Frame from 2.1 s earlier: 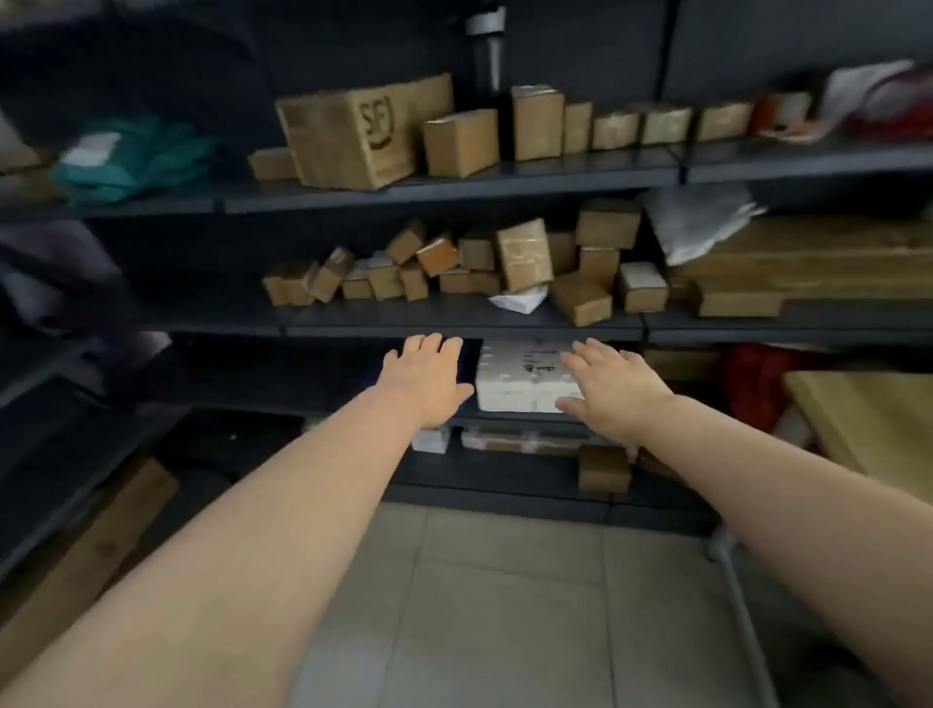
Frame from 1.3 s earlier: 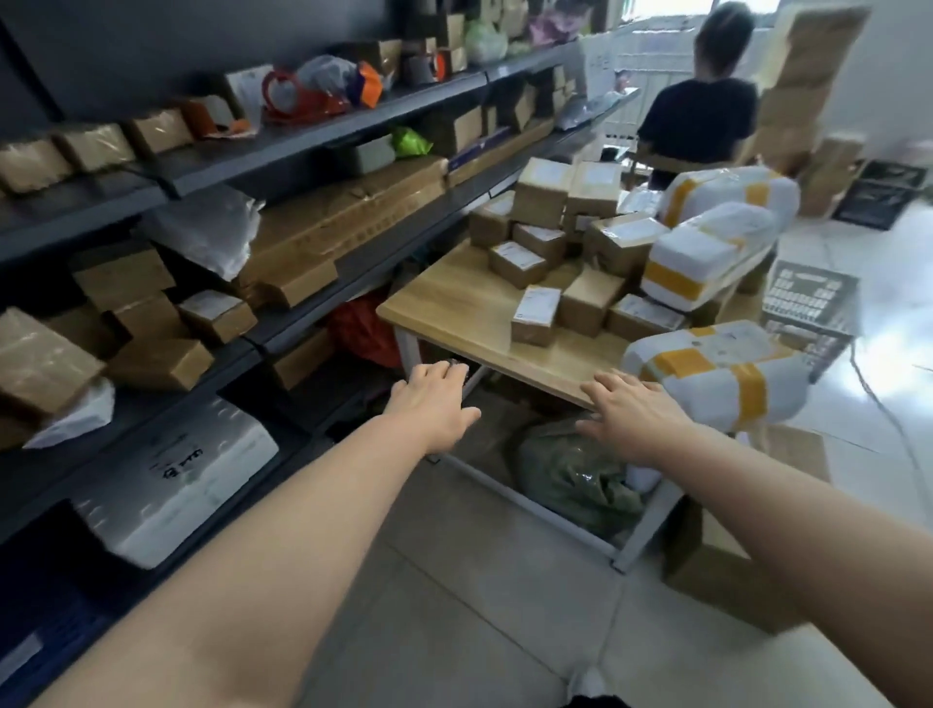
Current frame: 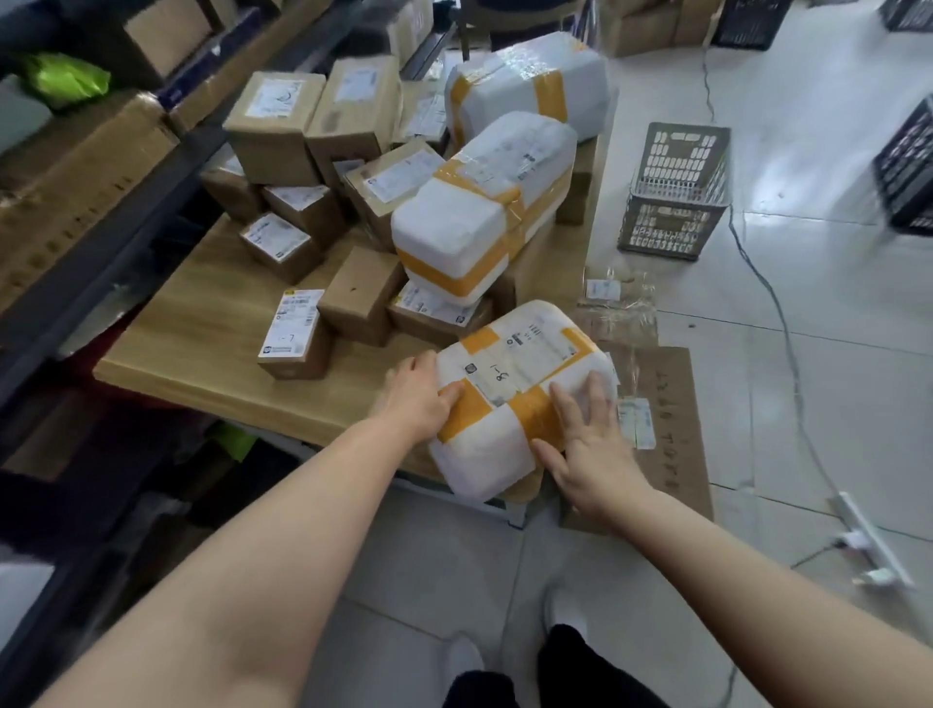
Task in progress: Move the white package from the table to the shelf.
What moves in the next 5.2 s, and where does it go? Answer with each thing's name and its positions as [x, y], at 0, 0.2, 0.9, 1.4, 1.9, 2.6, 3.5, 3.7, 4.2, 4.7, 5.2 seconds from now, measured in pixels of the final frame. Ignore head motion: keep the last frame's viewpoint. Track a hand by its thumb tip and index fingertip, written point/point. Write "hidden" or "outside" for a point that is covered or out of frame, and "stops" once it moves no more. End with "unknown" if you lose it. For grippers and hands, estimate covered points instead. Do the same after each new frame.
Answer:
white foam package with orange tape: [520, 397] [516, 404] [503, 429] [483, 585] outside hidden hidden hidden hidden hidden hidden
left hand: [461, 377]/[433, 356] [462, 383]/[433, 377] [470, 416]/[443, 382] [441, 577]/[398, 531] outside unknown
right hand: [533, 435]/[553, 378] [539, 416]/[566, 367] [519, 438]/[563, 379] [501, 559]/[506, 469] outside outside unknown

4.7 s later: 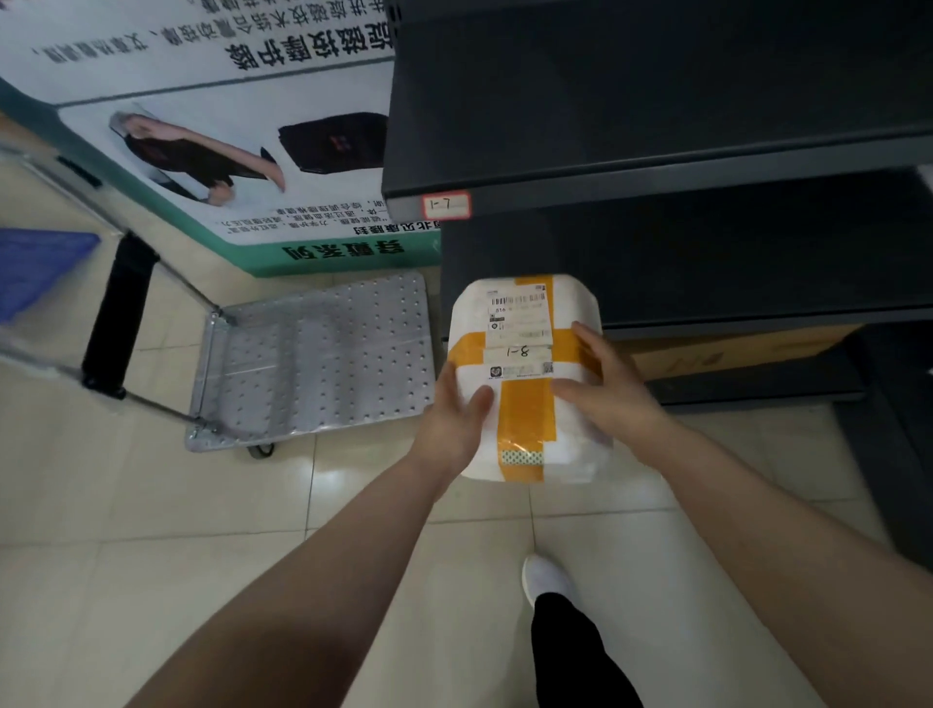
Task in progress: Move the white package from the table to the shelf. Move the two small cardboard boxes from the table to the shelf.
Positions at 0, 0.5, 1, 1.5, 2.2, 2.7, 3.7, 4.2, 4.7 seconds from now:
white foam package with orange tape: [525, 377] [520, 280] [512, 265] [512, 261] [512, 269] [512, 269] hidden hidden hidden
left hand: [485, 383]/[462, 357] [521, 303]/[484, 276] [491, 298]/[486, 253] [485, 298]/[481, 247] [523, 430]/[523, 369] outside unknown
right hand: [551, 378]/[575, 317] [539, 298]/[542, 266] [538, 290]/[527, 257] [533, 294]/[523, 251] [609, 440]/[614, 390] outside unknown

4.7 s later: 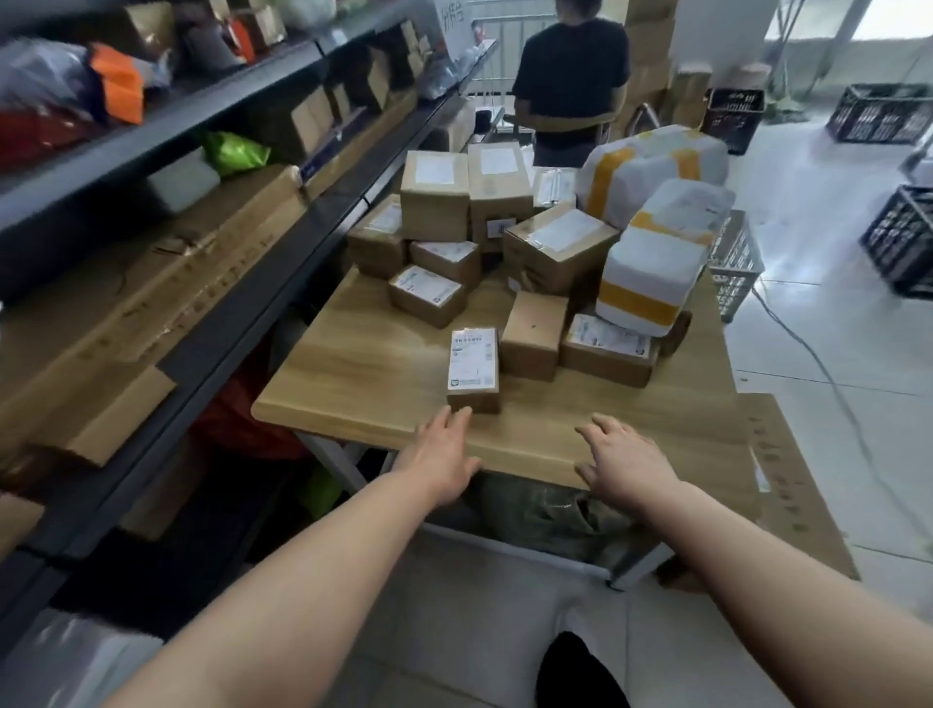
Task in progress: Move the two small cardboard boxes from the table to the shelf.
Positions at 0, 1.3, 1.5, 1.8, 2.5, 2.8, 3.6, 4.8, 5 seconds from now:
small cardboard box with white label: [472, 368] [421, 358] [416, 356] [416, 357] [417, 357] [417, 354] [416, 353] [407, 349] [407, 349]
small cardboard box with large handwriting on its label: [534, 334] [501, 339] [499, 337] [486, 343] [482, 343] [469, 343] [469, 338] [480, 345] [484, 352]
left hand: [479, 454]/[466, 401] [447, 382]/[427, 363] [438, 378]/[422, 352] [439, 381]/[428, 360] [425, 388]/[427, 361] [434, 383]/[429, 358] [418, 385]/[426, 356] [458, 360]/[447, 334] [461, 344]/[448, 325]
right hand: [575, 461]/[576, 421] [489, 377]/[496, 353] [470, 351]/[493, 332] [483, 352]/[488, 317] [462, 370]/[485, 330] [481, 353]/[491, 317] [475, 346]/[503, 324] [473, 365]/[477, 333] [501, 364]/[477, 335]

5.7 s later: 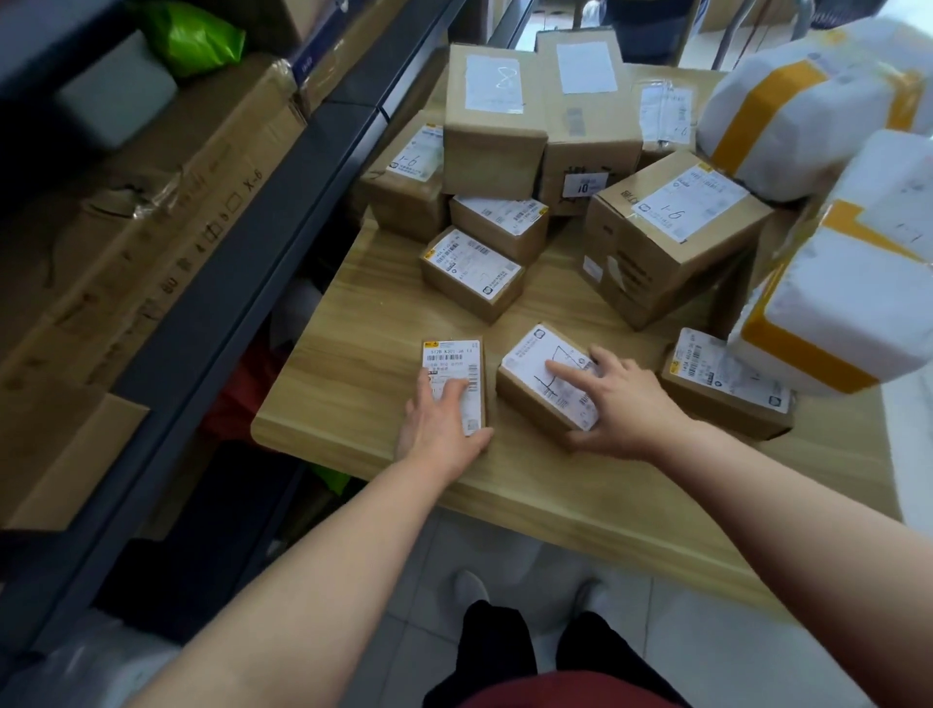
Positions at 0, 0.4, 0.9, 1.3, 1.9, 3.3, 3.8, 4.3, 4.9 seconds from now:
small cardboard box with white label: [453, 385] [453, 387] [407, 569] outside hidden hidden hidden hidden hidden
small cardboard box with large handwriting on its label: [551, 382] [549, 389] [521, 516] outside hidden hidden hidden hidden hidden
left hand: [489, 428]/[459, 380] [493, 436]/[445, 385] [450, 618]/[361, 580] outside unknown
right hand: [561, 435]/[549, 357] [547, 453]/[559, 369] [551, 561]/[505, 471] outside unknown

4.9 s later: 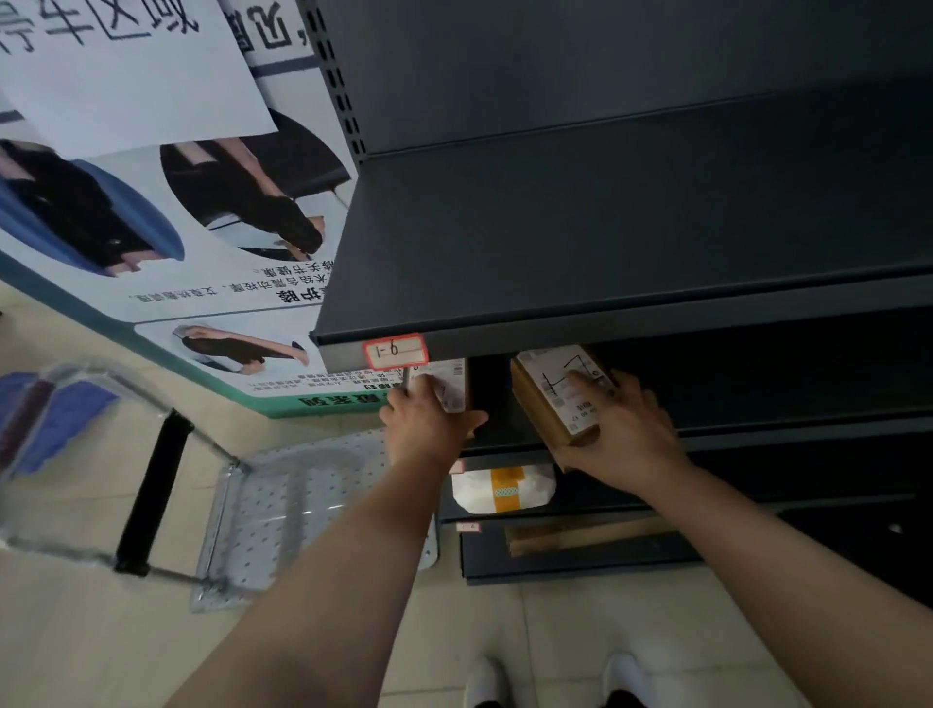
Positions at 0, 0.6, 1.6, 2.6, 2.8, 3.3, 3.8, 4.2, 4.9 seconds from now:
small cardboard box with large handwriting on its label: [563, 394] [484, 386] [532, 464] hidden hidden hidden hidden hidden hidden
left hand: [482, 412]/[427, 383] [424, 464]/[389, 395] outside unknown
right hand: [551, 449]/[573, 365] [479, 414]/[525, 336] outside unknown

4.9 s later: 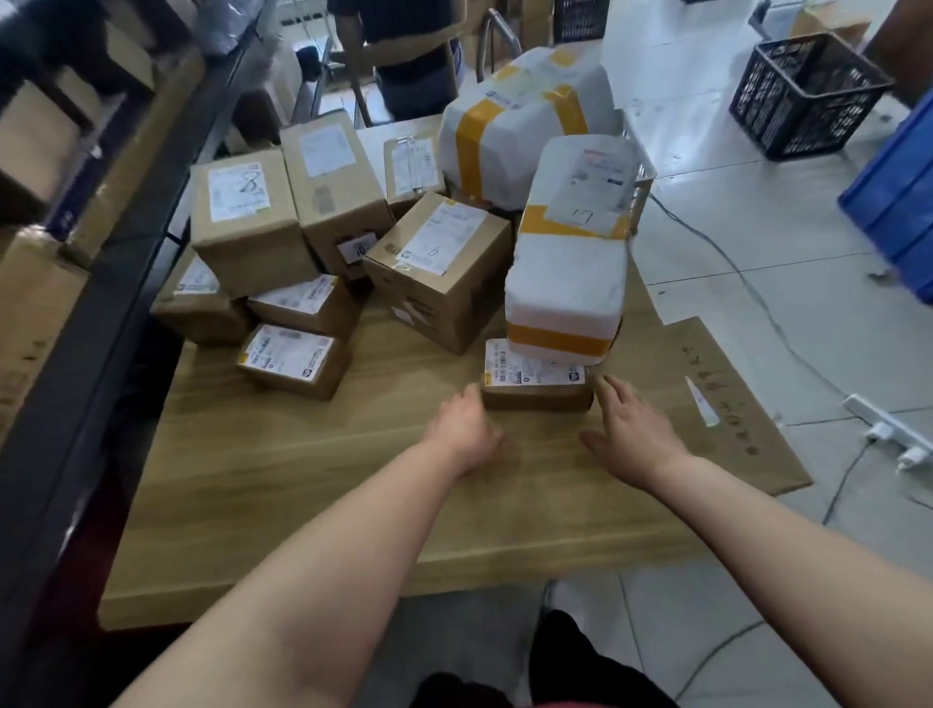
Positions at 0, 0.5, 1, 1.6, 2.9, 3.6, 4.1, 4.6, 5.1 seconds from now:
small flat cardboard box with white label: [536, 375] [458, 404] [406, 404] [397, 396] [379, 445] [376, 462] [290, 633] outside hidden
small cardboard box with white label: [293, 361] [293, 361] [293, 361] [295, 370] [294, 451] [298, 488] outside outside hidden
left hand: [501, 429]/[473, 394] [421, 421]/[398, 397] [325, 419]/[310, 390] [310, 411]/[315, 370] [309, 493]/[246, 432] [309, 544]/[252, 490] outside outside unknown
right hand: [579, 429]/[595, 370] [484, 480]/[484, 425] [402, 446]/[386, 399] [376, 428]/[375, 378] [358, 504]/[365, 437] [367, 530]/[378, 451] [323, 696]/[279, 628] outside unknown

